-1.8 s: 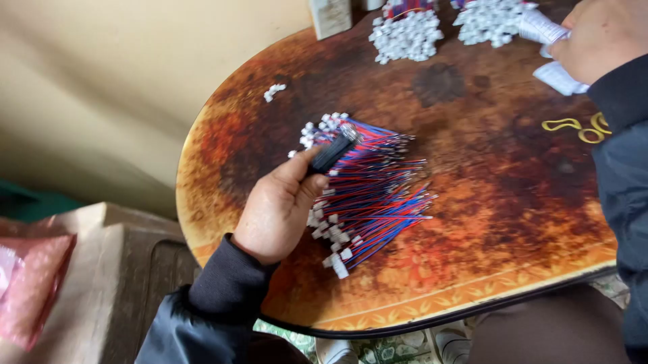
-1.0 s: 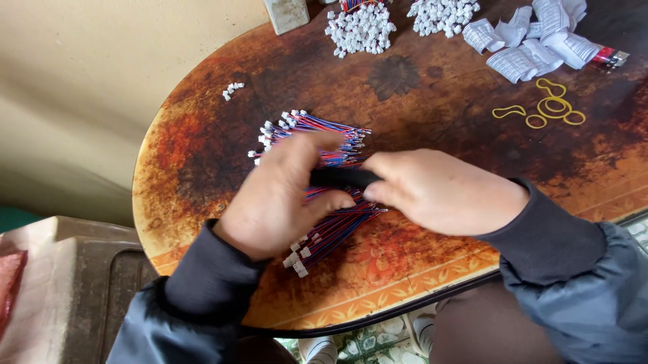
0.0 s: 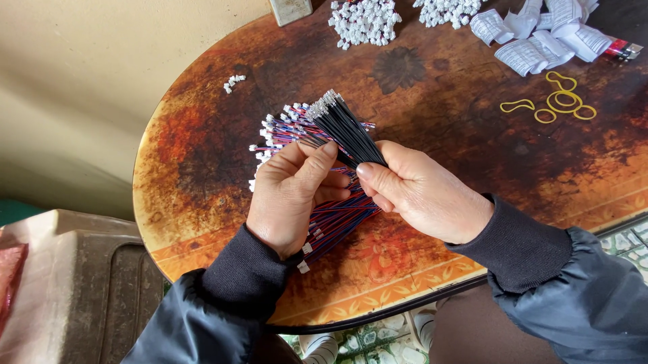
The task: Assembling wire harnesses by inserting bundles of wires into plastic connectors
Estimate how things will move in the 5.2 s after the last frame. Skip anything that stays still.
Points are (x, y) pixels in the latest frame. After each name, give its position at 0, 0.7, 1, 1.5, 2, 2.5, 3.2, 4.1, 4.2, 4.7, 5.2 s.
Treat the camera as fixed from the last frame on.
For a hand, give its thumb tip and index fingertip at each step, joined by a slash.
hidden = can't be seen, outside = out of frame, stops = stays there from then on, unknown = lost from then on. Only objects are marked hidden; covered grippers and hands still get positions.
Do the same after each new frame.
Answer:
large bundle of black wires: (354, 139) (370, 122) (448, 93) (484, 133) (489, 142) stops
small bunch of black wires: (339, 157) (344, 163) (286, 140) (282, 145) (277, 146) (278, 148) (299, 136) (317, 110) (312, 115) (301, 154) (319, 122)
pile of red and blue wires with connectors: (328, 187) (328, 187) (328, 187) (328, 187) (328, 187) (328, 187) (328, 187) (328, 187) (315, 187) (321, 222) (325, 218)
left hand: (333, 150)/(325, 164) (332, 153)/(334, 161) (273, 132)/(278, 141) (272, 138)/(277, 139) (267, 139)/(271, 139) (278, 144)/(282, 142) (161, 222)/(115, 180) (268, 134)/(254, 111) (288, 134)/(268, 112) (246, 164)/(247, 137) (289, 144)/(295, 138)
right hand: (360, 168)/(375, 188) (367, 153)/(364, 168) (449, 122)/(480, 132) (485, 153)/(522, 147) (505, 99)/(526, 117) (300, 156)/(294, 129) (310, 143)/(310, 154) (322, 111)/(335, 115) (319, 115)/(324, 119) (308, 157)/(316, 160) (315, 126)/(316, 126)

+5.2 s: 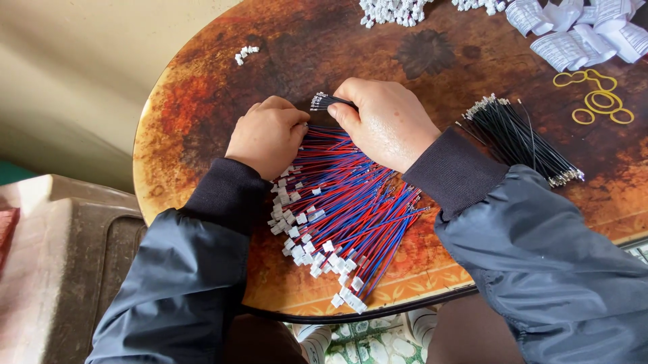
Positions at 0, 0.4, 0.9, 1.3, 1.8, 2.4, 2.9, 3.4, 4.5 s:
small bunch of black wires: (339, 103) (337, 102) (332, 109) (332, 120) (334, 111) (332, 112) (332, 115) (328, 116) (371, 20)
wire harness with white connector: hidden (322, 131) (313, 123) (306, 130) (303, 124) (303, 127) (303, 131) (300, 133) (308, 75)
left hand: (302, 125)/(309, 119) (305, 133)/(310, 126) (294, 131)/(299, 125) (292, 131)/(297, 134) (293, 132)/(295, 134) (283, 128)/(295, 126) (286, 130)/(299, 127) (285, 131)/(297, 127) (280, 73)/(284, 74)
right hand: (335, 107)/(335, 107) (332, 104)/(331, 105) (324, 117)/(328, 117) (320, 129)/(331, 127) (314, 126)/(329, 131) (317, 123)/(328, 126) (316, 123)/(321, 123) (316, 122)/(323, 125) (357, 33)/(366, 34)

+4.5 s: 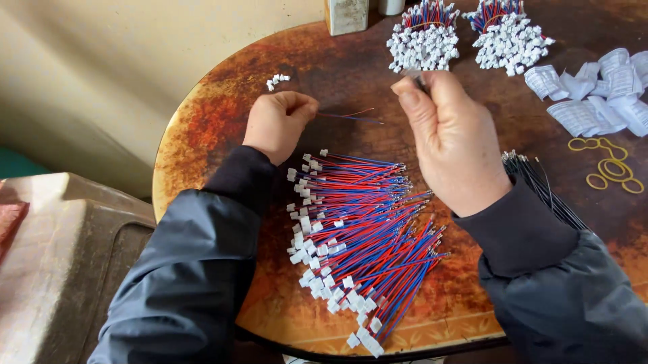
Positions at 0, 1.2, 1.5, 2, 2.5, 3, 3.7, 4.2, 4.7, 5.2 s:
small bunch of black wires: (419, 83) (379, 146) (377, 151) (381, 145) (381, 139) (382, 140) (382, 140) (381, 140) (375, 145) (402, 100)
wire harness with white connector: hidden (347, 149) (349, 157) (353, 158) (354, 154) (355, 158) (356, 158) (356, 160) (358, 164) (350, 134)
left hand: (313, 109)/(316, 109) (333, 156)/(336, 153) (335, 152)/(339, 158) (335, 156)/(342, 155) (336, 151)/(341, 151) (333, 155)/(345, 148) (333, 154)/(342, 146) (335, 157)/(343, 149) (343, 158)/(352, 152) (305, 125)/(310, 121)
right hand: (405, 92)/(411, 93) (359, 152)/(383, 169) (357, 157)/(384, 170) (361, 152)/(383, 166) (362, 145)/(365, 151) (369, 156)/(377, 167) (369, 149)/(395, 164) (373, 155)/(391, 166) (365, 155)/(382, 171) (393, 105)/(403, 126)

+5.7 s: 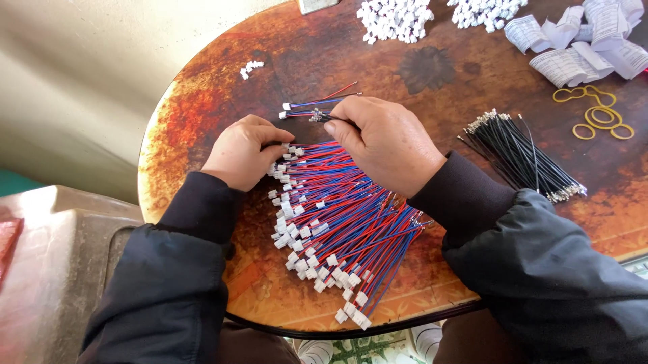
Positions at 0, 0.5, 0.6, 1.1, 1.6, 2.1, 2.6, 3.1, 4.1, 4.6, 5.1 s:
small bunch of black wires: (332, 118) (331, 123) (330, 124) (325, 131) (347, 120) (345, 123) (345, 121) (337, 125) (325, 146) (332, 120) (317, 112)
wire harness with white connector: hidden (308, 132) (307, 134) (314, 139) (319, 141) (319, 140) (319, 139) (319, 139) (304, 116) stops
left hand: (285, 147)/(293, 138) (282, 139)/(289, 128) (286, 140)/(291, 128) (306, 135)/(309, 135) (298, 131)/(312, 132) (300, 128)/(311, 130) (302, 127)/(312, 131) (309, 127)/(319, 132) (298, 148)/(303, 142) (310, 149)/(317, 144) (309, 152)/(314, 138)
right hand: (333, 125)/(344, 134) (325, 128)/(346, 146) (324, 130)/(337, 143) (322, 134)/(322, 142) (330, 132)/(332, 136) (328, 137)/(332, 139) (327, 131)/(334, 138) (322, 134)/(329, 138) (326, 150)/(339, 157) (333, 130)/(336, 128) (320, 122)/(318, 118)

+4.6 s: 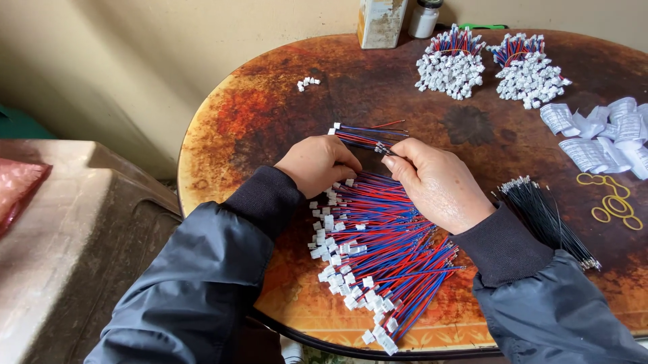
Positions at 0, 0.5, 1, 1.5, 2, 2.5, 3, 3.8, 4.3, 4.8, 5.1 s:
small bunch of black wires: (389, 152) (378, 141) (379, 150) (379, 150) (381, 150) (388, 150) (388, 148) (384, 147) (384, 143) (417, 107) (389, 123)
wire harness with white connector: hidden hidden hidden hidden (360, 155) (363, 159) (363, 156) (365, 157) (365, 154) (382, 152) (375, 148)
left hand: (353, 172)/(360, 169) (351, 174)/(357, 162) (343, 175)/(350, 171) (342, 173)/(347, 170) (343, 156)/(349, 150) (360, 155)/(362, 151) (350, 153)/(354, 142) (355, 151)/(357, 142) (361, 148)/(363, 135) (348, 137)/(346, 125) (352, 140)/(351, 128)
right hand: (389, 161)/(389, 159) (379, 150)/(376, 146) (379, 156)/(376, 158) (379, 159)/(376, 161) (381, 156)/(377, 160) (372, 155)/(371, 155) (373, 152)/(375, 152) (371, 152)/(376, 155) (370, 150)/(373, 151) (408, 104)/(408, 121) (386, 131)/(387, 130)

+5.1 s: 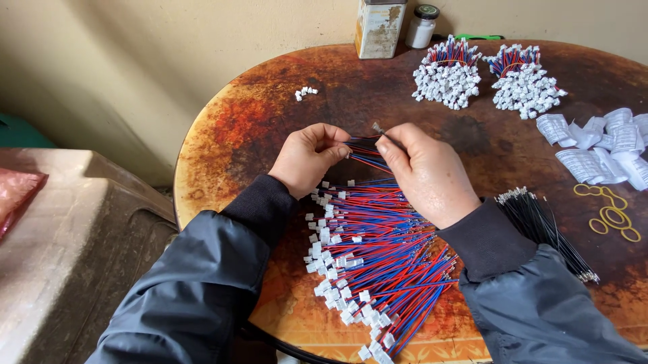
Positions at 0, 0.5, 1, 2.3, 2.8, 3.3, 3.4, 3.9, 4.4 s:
small bunch of black wires: (385, 134) (376, 152) (374, 157) (374, 159) (374, 161) (390, 153) (383, 155) stops
wire harness with white connector: hidden hidden hidden (364, 185) (361, 164) (362, 159) (358, 161) (362, 169) (364, 169)
left hand: (348, 150)/(348, 138) (354, 178)/(354, 170) (351, 178)/(355, 172) (348, 184)/(352, 177) (355, 162)/(357, 163) (348, 163)/(355, 158) (349, 165)/(353, 153) (354, 166)/(359, 149) (355, 165)/(357, 145)
right hand: (382, 143)/(382, 142) (378, 156)/(378, 159) (380, 165)/(375, 167) (377, 167)/(374, 170) (371, 165)/(368, 163) (373, 156)/(378, 159) (368, 159)/(373, 161) (367, 164)/(371, 164) (371, 166)/(375, 169)

